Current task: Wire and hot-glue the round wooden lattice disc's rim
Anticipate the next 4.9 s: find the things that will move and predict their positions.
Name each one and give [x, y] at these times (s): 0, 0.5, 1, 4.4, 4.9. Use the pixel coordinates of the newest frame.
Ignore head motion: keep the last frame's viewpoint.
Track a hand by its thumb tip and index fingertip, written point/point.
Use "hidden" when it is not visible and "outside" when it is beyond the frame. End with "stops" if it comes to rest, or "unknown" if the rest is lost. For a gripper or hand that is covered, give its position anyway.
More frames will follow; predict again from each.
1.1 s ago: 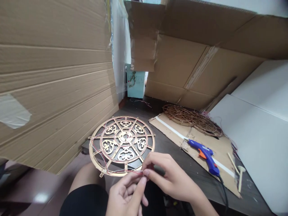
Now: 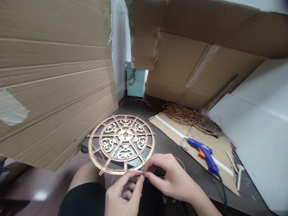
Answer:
round wooden lattice disc: [124, 137] [124, 137] [122, 141] stops
thin red and white wire: [142, 172] [141, 165] [141, 170] [146, 176] [146, 176]
left hand: [143, 180]/[142, 176] [135, 173]/[135, 178] [140, 173]/[142, 184] unknown
right hand: [148, 175]/[146, 176] [150, 163]/[146, 164] [149, 170]/[146, 172] [199, 155]/[210, 157] [198, 153]/[208, 159]

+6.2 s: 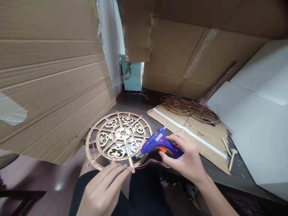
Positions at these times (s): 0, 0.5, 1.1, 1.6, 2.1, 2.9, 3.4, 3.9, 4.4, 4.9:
blue hot glue gun: [160, 142] [157, 147] [156, 152] [156, 151] [157, 150] [177, 136] [196, 136] stops
thin red and white wire: [144, 166] [141, 166] [140, 167] [139, 167] [140, 166] [141, 169] [141, 169] [130, 167] [138, 166] [141, 153]
left hand: [117, 178]/[129, 171] [117, 177]/[129, 171] [119, 175]/[130, 170] [118, 175]/[130, 170] [119, 175]/[130, 170] [117, 186]/[119, 195] [119, 178]/[127, 175] [119, 176]/[127, 171] [116, 176]/[130, 171] [117, 172]/[133, 166]
right hand: [163, 150]/[165, 141] [162, 156]/[163, 146] [164, 158]/[165, 149] [165, 156]/[165, 149] [164, 155]/[164, 147] [177, 143]/[182, 138] [171, 149]/[173, 147] [135, 171]/[130, 170] [146, 166]/[144, 169] [149, 147]/[148, 149]

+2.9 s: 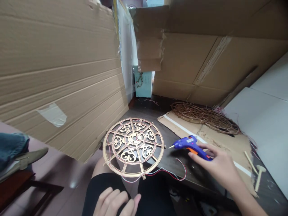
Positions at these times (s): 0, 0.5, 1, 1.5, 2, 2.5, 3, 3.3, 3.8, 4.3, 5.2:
blue hot glue gun: [190, 145] [212, 145] stops
thin red and white wire: [154, 173] [154, 173] [143, 171] [151, 172] [154, 159] [149, 167] [149, 167] [147, 169] [146, 165] [149, 166] [149, 168]
left hand: [131, 188]/[133, 197] [132, 181]/[140, 179] [133, 179]/[140, 175] [130, 178]/[143, 175] [132, 175]/[146, 170] [136, 173]/[147, 168] [136, 175]/[147, 172] [137, 178]/[147, 173] [135, 178]/[144, 172] [136, 177]/[147, 169] [136, 178]/[147, 170]
right hand: [190, 152]/[196, 147] [184, 158]/[187, 155] [148, 176]/[143, 174] [158, 172]/[156, 175] [162, 153]/[161, 155] [155, 172]/[152, 175] [152, 170]/[150, 168] [148, 167]/[155, 173] [152, 165]/[153, 170] [154, 163]/[156, 165] [154, 169]/[161, 163]

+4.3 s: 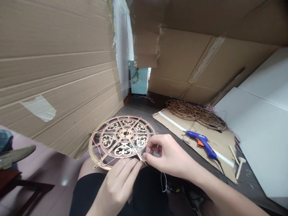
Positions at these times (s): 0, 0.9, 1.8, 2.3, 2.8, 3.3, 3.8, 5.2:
left hand: [131, 170]/[141, 163] [131, 172]/[141, 164] [134, 173]/[143, 164] [138, 170]/[147, 163] [139, 168]/[147, 161] [134, 170]/[144, 160] [129, 165]/[141, 160] [134, 164]/[143, 163]
right hand: [149, 157]/[150, 159] [148, 163]/[155, 157] [152, 168]/[147, 164] [155, 154]/[150, 157] [156, 161]/[147, 162] [151, 160]/[145, 161] [150, 157]/[145, 160] [147, 160]/[145, 163]

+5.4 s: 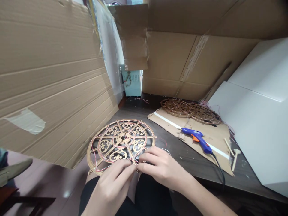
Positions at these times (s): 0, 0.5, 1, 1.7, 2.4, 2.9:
round wooden lattice disc: [123, 140] [123, 139] [124, 141] [127, 141] [132, 135] [135, 133]
thin red and white wire: [137, 164] [138, 164] [140, 165] [140, 167] [145, 163] [146, 160]
left hand: [128, 170]/[137, 169] [128, 173]/[138, 167] [126, 173]/[139, 171] [129, 171]/[138, 174] [138, 162]/[142, 168] [138, 160]/[145, 165]
right hand: [141, 166]/[137, 167] [141, 165]/[142, 167] [142, 167]/[143, 171] [142, 168]/[142, 168] [148, 164]/[147, 164] [150, 161]/[149, 158]

